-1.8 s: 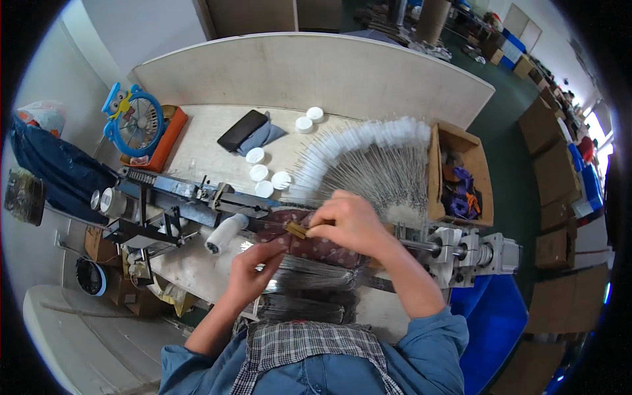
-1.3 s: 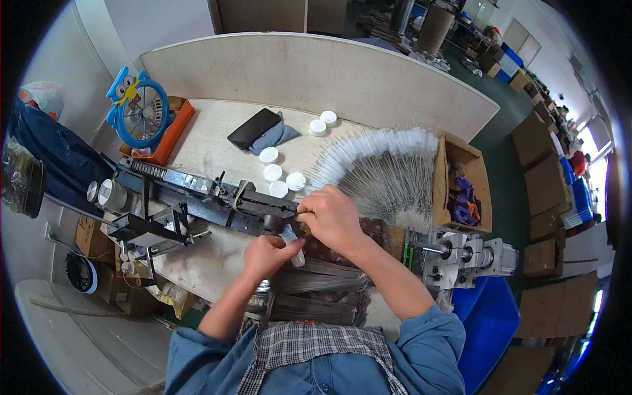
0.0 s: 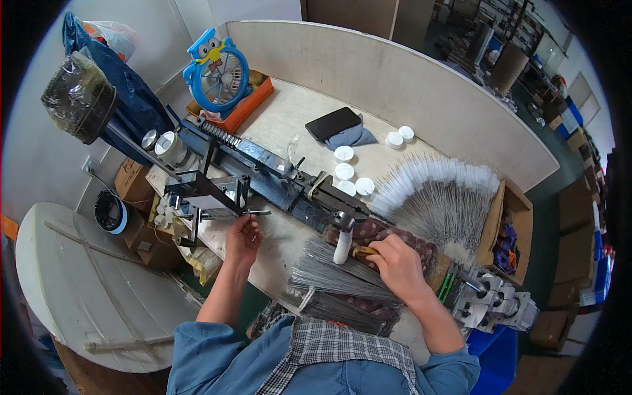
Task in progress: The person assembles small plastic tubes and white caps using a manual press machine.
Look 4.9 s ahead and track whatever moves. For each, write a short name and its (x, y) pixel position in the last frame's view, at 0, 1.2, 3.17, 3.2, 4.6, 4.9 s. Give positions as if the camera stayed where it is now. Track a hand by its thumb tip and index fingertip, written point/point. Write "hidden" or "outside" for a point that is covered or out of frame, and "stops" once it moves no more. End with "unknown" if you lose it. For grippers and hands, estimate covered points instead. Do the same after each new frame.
small brass clip tool: (364, 253) (382, 218) (382, 226) (383, 226) stops
tuft of white bristles: (247, 215) (382, 223) (384, 229) stops
left hand: (247, 216)/(253, 219) (369, 228)/(375, 231) (366, 228)/(373, 229) (368, 228)/(374, 228) stops
right hand: (373, 257)/(375, 248) (392, 228)/(394, 220) (383, 237)/(387, 220) (384, 238)/(388, 221) (388, 241)/(390, 227) (394, 244)/(401, 228)

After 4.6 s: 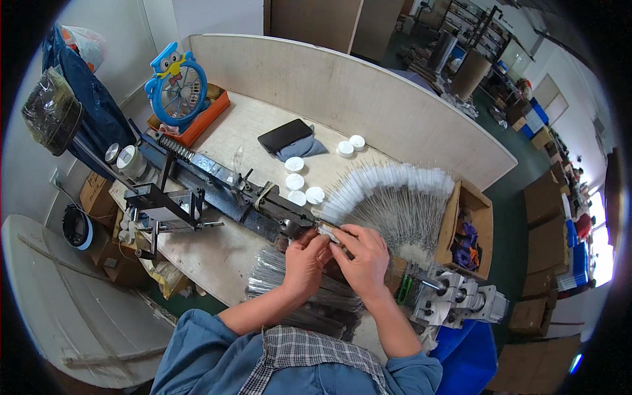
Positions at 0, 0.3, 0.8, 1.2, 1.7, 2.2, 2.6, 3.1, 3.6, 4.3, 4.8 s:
white-wrapped clamp lever: hidden hidden hidden (300, 255) (300, 255) (310, 247) (272, 230) (272, 230) (272, 230) (300, 250) (298, 248)
small brass clip tool: (331, 229) (331, 227) (322, 245) stops
wire brush stem: hidden hidden (368, 248) (368, 248) (368, 248) (368, 248) (370, 263) (369, 224) hidden hidden hidden
wire brush stem: hidden hidden hidden hidden hidden hidden (421, 266) (391, 255) (298, 244) (313, 227) (354, 251)
tuft of white bristles: (327, 233) (329, 233) (337, 236) (337, 236) (337, 236) (337, 236) (335, 267) hidden hidden hidden hidden
left hand: (324, 237)/(324, 229) (320, 235)/(324, 231) (296, 231)/(320, 235) (204, 238)/(207, 232) (162, 245)/(168, 246) (318, 246)/(328, 257) (338, 306)/(340, 307) (391, 245)/(394, 241) (293, 265)/(294, 257) (310, 252)/(297, 261) (308, 255)/(305, 248)
right hand: (336, 246)/(337, 233) (343, 249)/(348, 233) (355, 266)/(358, 259) (355, 292)/(361, 291) (365, 292)/(369, 287) (376, 302)/(376, 294) (446, 272)/(446, 259) (412, 262)/(414, 258) (331, 240)/(333, 235) (321, 230)/(322, 228) (328, 257)/(326, 250)

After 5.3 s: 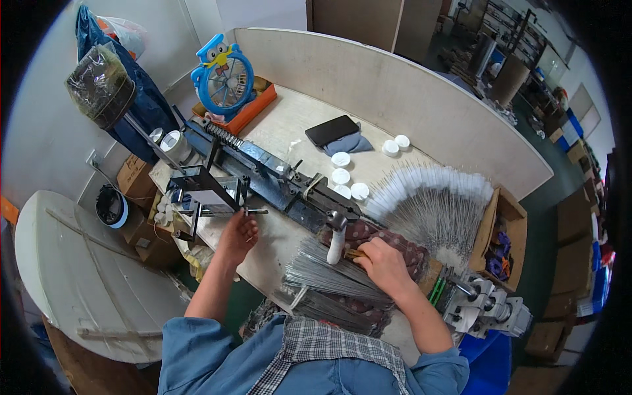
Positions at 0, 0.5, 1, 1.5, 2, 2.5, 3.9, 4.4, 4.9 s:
small brass clip tool: (354, 255) (373, 253) (403, 246) (373, 222) (379, 228) (374, 220) (378, 227) (373, 223) (372, 221)
tuft of white bristles: (243, 210) (311, 225) (399, 242) (369, 223) stops
left hand: (244, 212)/(252, 219) (268, 224)/(271, 226) (387, 246)/(391, 247) (361, 229)/(367, 233) (351, 218)/(372, 229) (360, 230)/(363, 228) stops
right hand: (360, 259)/(363, 252) (384, 258)/(384, 246) (408, 258)/(409, 246) (378, 228)/(381, 225) (377, 236)/(381, 227) (372, 238)/(374, 224) (379, 243)/(384, 229) (374, 239)/(378, 224) (373, 239)/(374, 225)

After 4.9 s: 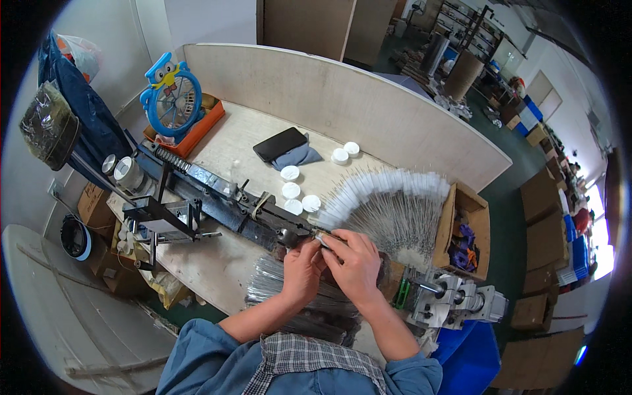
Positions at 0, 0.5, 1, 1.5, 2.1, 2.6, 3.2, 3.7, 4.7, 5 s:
small brass clip tool: (324, 234) (326, 233) (324, 235) (326, 234) (327, 234) (324, 251) stops
wire brush stem: (346, 249) (346, 249) (346, 249) (346, 249) (346, 249) (346, 249) (346, 249) (346, 249) (366, 247) (350, 231)
wire brush stem: hidden hidden hidden hidden hidden hidden hidden hidden (414, 243) (395, 261)
left hand: (315, 241)/(319, 241) (312, 238)/(320, 242) (310, 243)/(321, 242) (318, 243)/(322, 238) (324, 244)/(324, 236) (290, 235)/(318, 239) (204, 250)/(211, 245) (167, 255)/(175, 256) (394, 282)/(395, 272) (388, 248)/(388, 245)
right hand: (327, 251)/(327, 238) (324, 249)/(322, 235) (326, 250)/(325, 236) (333, 252)/(333, 238) (336, 253)/(338, 241) (347, 265)/(349, 256) (361, 294)/(359, 288) (376, 306)/(371, 296) (425, 257)/(424, 244) (407, 269)/(410, 265)

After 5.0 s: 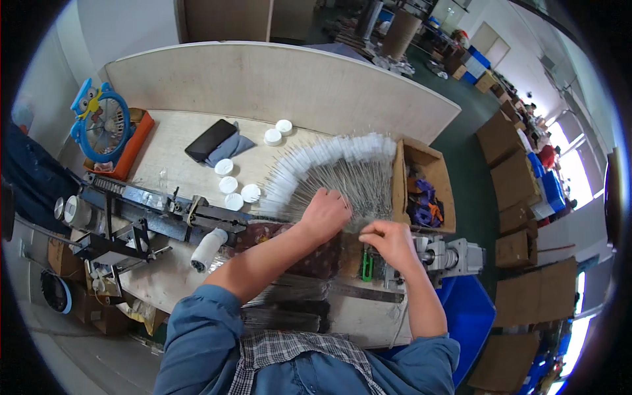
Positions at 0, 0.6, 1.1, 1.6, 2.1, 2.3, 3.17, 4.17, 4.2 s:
white-wrapped clamp lever: (208, 249) (210, 248) (251, 257) (240, 253) (243, 258) (243, 258) hidden hidden hidden
small brass clip tool: (268, 242) (268, 242) (268, 242) (261, 254) (263, 263) (273, 263) (276, 221) (270, 223) (270, 222)
wire brush stem: (351, 234) (251, 229) (252, 225) (269, 233) (287, 241) stops
tuft of white bristles: hidden hidden hidden hidden (160, 255) (174, 251) (264, 226) stops
left hand: (341, 222)/(341, 219) (222, 254)/(230, 255) (259, 249)/(248, 262) (248, 258)/(240, 255) (158, 256)/(164, 258) (172, 258)/(177, 259) (261, 233)/(268, 233) stops
right hand: (365, 240)/(367, 235) (259, 233)/(262, 229) (265, 228)/(267, 224) (273, 254)/(273, 248) (278, 262)/(272, 253) (289, 258)/(283, 249) (284, 226)/(286, 219) (275, 239)/(272, 223) (275, 239)/(271, 224)

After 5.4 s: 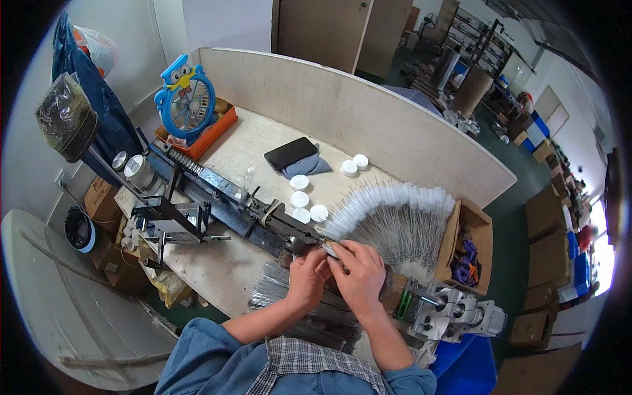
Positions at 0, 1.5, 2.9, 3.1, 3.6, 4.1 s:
white-wrapped clamp lever: (300, 270) (300, 270) (300, 270) (314, 265) (279, 247) (279, 247)
wire brush stem: (356, 265) (356, 265) (356, 265) (356, 265) (371, 270) (353, 247)
wire brush stem: hidden hidden hidden hidden (417, 267) (397, 273)
tuft of white bristles: (329, 250) (334, 253) (334, 253) (334, 253) (340, 261) hidden
left hand: (318, 249)/(328, 249) (301, 242)/(327, 246) (291, 267)/(293, 260) (319, 255)/(327, 260) (382, 308)/(392, 296) (391, 270)/(396, 263)
right hand: (334, 259)/(337, 244) (350, 272)/(353, 264) (368, 315)/(364, 308) (369, 313)/(366, 304) (432, 274)/(431, 264) (412, 276)/(415, 274)

